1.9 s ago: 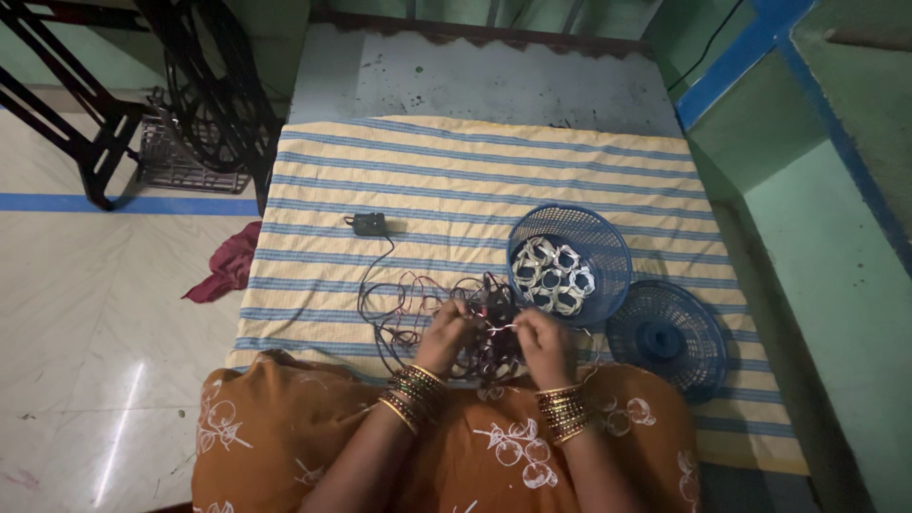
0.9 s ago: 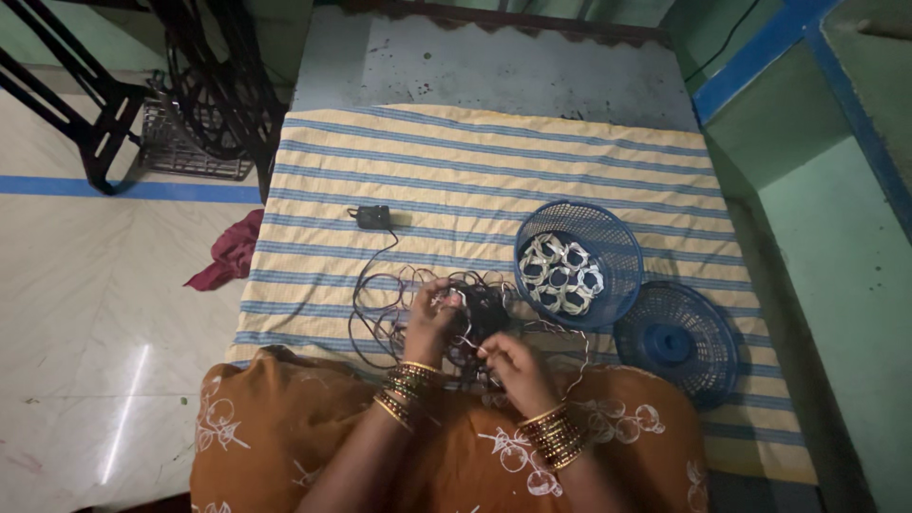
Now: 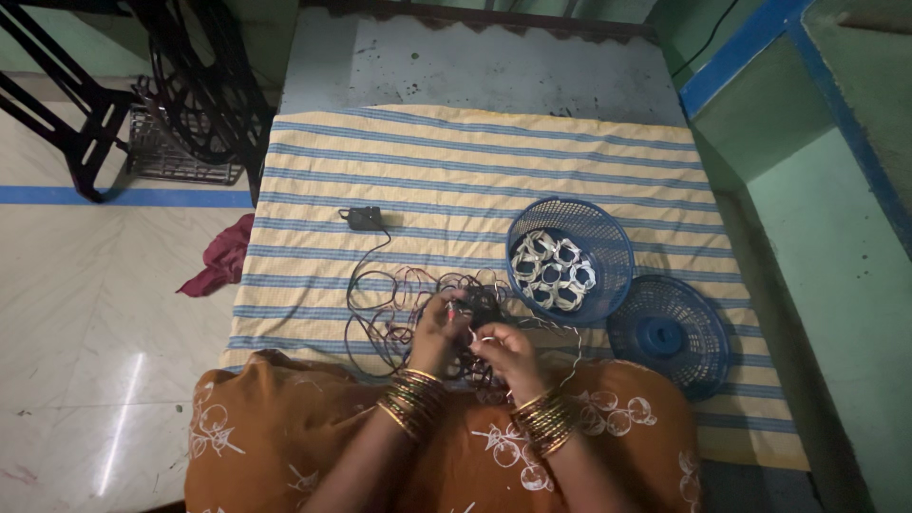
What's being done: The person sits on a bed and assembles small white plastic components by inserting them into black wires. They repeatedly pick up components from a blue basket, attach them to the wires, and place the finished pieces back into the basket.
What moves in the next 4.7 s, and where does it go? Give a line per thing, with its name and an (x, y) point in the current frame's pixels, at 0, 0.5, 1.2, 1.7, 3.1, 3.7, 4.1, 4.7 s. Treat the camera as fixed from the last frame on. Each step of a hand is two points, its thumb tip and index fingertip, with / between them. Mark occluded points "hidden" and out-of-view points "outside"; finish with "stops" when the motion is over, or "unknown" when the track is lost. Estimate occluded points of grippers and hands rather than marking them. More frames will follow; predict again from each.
red and white twisted wire: (476, 336) (477, 325) (489, 326) (488, 337) (502, 355) (530, 337) (498, 382) (526, 362)
left hand: (467, 320)/(462, 296) (452, 308)/(443, 282) (451, 322)/(439, 301) (486, 349)/(483, 316) (433, 290)/(453, 284) (541, 407)/(547, 357) (499, 371)/(495, 311) (435, 310)/(439, 302)
right hand: (477, 344)/(477, 340) (491, 356)/(484, 354) (511, 327)/(514, 329) (496, 336)/(494, 340) (520, 320)/(524, 302) (525, 380)/(496, 343) (509, 350)/(495, 334) (591, 379)/(588, 373)

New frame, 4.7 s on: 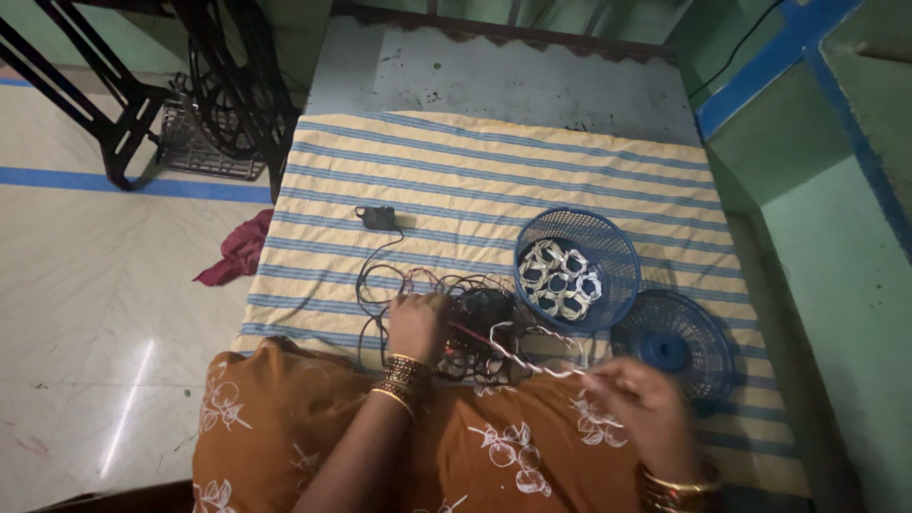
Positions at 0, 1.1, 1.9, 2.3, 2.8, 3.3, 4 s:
red and white twisted wire: (530, 365) (547, 318) (501, 301) (500, 343) (527, 329) (506, 336) (495, 309)
left hand: (444, 309)/(449, 302) (456, 319)/(458, 320) (454, 311)/(461, 325) (482, 345)/(486, 359) (469, 339)/(466, 348) (492, 339)/(501, 338) (472, 320)/(480, 332)
right hand: (593, 385)/(590, 378) (618, 319)/(621, 319) (538, 323)/(555, 294) (507, 335)/(505, 339) (553, 320)/(548, 324) (520, 330)/(518, 332) (511, 332)/(517, 320)

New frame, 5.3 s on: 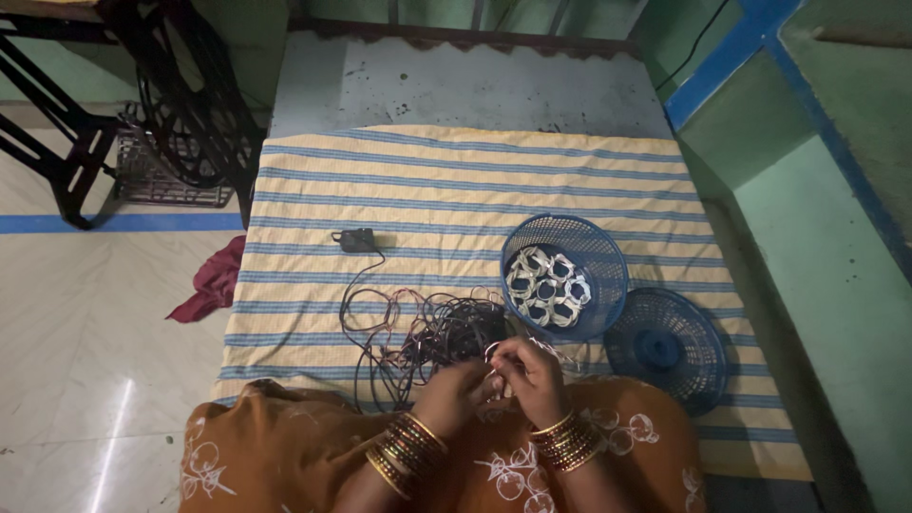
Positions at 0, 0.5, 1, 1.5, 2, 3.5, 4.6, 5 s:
red and white twisted wire: (493, 355) (493, 362) (490, 369) (494, 362) (491, 353) (481, 333) (482, 340) (491, 380)
left hand: (498, 384)/(496, 376) (479, 372)/(483, 375) (462, 349)/(475, 377) (478, 380)/(481, 373) (480, 361)/(487, 370) (457, 357)/(471, 352) (471, 353)/(475, 367) (486, 381)/(487, 382)
right hand: (495, 359)/(495, 356) (509, 350)/(504, 348) (502, 365)/(505, 366) (506, 351)/(512, 352) (509, 348)/(509, 347) (519, 336)/(514, 336) (492, 364)/(497, 357) (493, 366)/(496, 361)

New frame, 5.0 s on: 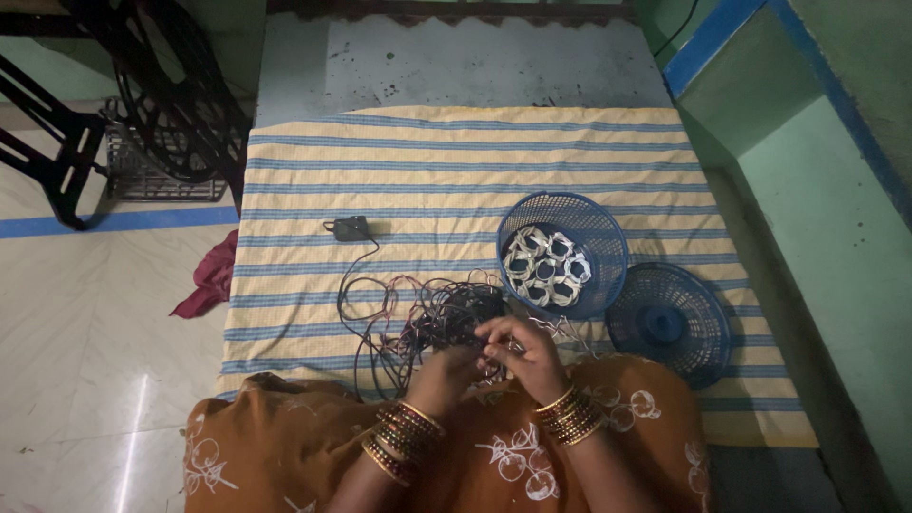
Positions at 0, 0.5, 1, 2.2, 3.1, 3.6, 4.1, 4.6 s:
red and white twisted wire: (487, 362) (486, 366) (484, 369) (497, 354) (490, 344) (492, 352) (478, 359) (513, 327)
left hand: (483, 363)/(484, 364) (474, 351)/(483, 354) (469, 367)/(471, 360) (477, 358)/(485, 356) (455, 336)/(466, 351) (464, 347)/(475, 363) (457, 345)/(459, 365) (440, 317)/(461, 321)
right hand: (488, 348)/(492, 343) (486, 356)/(482, 347) (484, 352)/(484, 350) (503, 348)/(508, 349) (487, 349)/(489, 338) (499, 344)/(500, 344) (480, 355)/(470, 367) (466, 363)/(454, 346)

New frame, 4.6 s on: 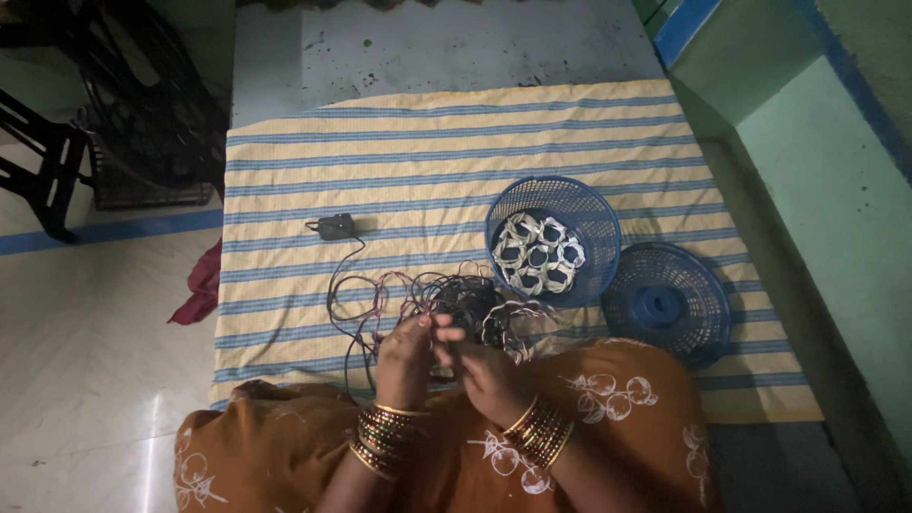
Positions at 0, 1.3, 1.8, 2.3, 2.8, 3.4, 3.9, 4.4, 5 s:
red and white twisted wire: (499, 321) (472, 327) (471, 330) (456, 321) (436, 315) (423, 315) (458, 328) (483, 343) (483, 339)
left hand: (423, 316)/(445, 318) (475, 354)/(477, 328) (472, 348)/(476, 333) (456, 335)/(464, 306) (443, 327)/(447, 298) (426, 318)/(429, 297) (457, 337)/(468, 326) (478, 364)/(488, 355) (475, 369)/(495, 357)
right hand: (454, 360)/(440, 344) (483, 341)/(484, 338) (485, 340)/(481, 331) (470, 347)/(469, 342) (458, 370)/(453, 353) (471, 377)/(467, 370) (482, 372)/(482, 367) (483, 358)/(484, 354) (489, 353)/(489, 349)

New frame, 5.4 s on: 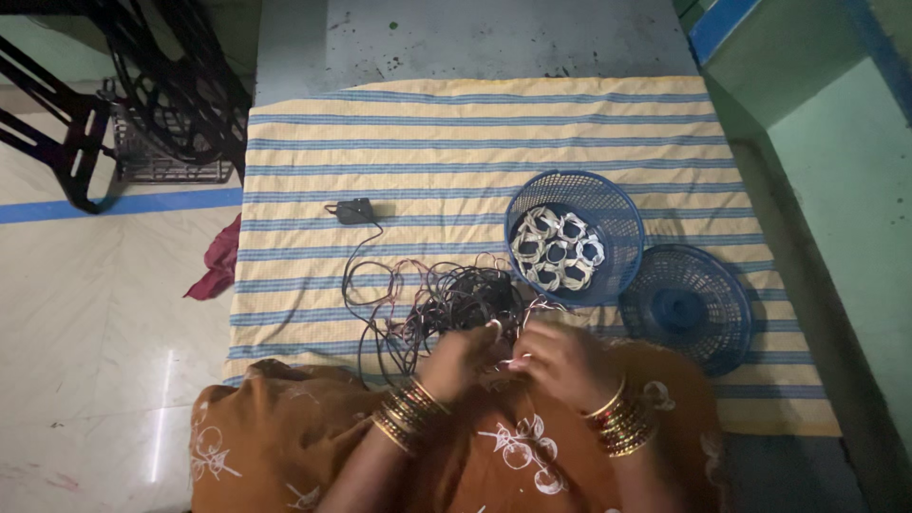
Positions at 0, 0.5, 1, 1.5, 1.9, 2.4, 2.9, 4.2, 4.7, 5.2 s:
red and white twisted wire: (502, 339) (523, 350) (503, 334) (471, 307) (472, 308) (470, 312) (473, 302) (429, 285) (508, 360) (459, 309)
left hand: (493, 338)/(507, 340) (512, 378)/(530, 369) (500, 361)/(523, 326) (472, 330)/(478, 279) (478, 333)/(478, 279) (478, 330)/(480, 282) (483, 322)/(478, 274) (416, 281)/(430, 259) (489, 343)/(522, 368) (430, 303)/(480, 298)
right hand: (512, 366)/(525, 355) (517, 356)/(525, 350) (513, 340)/(502, 327) (481, 361)/(470, 354) (478, 360)/(467, 351) (480, 363)/(471, 360) (493, 356)/(493, 351) (472, 372)/(481, 375) (527, 329)/(527, 330) (489, 340)/(474, 327)

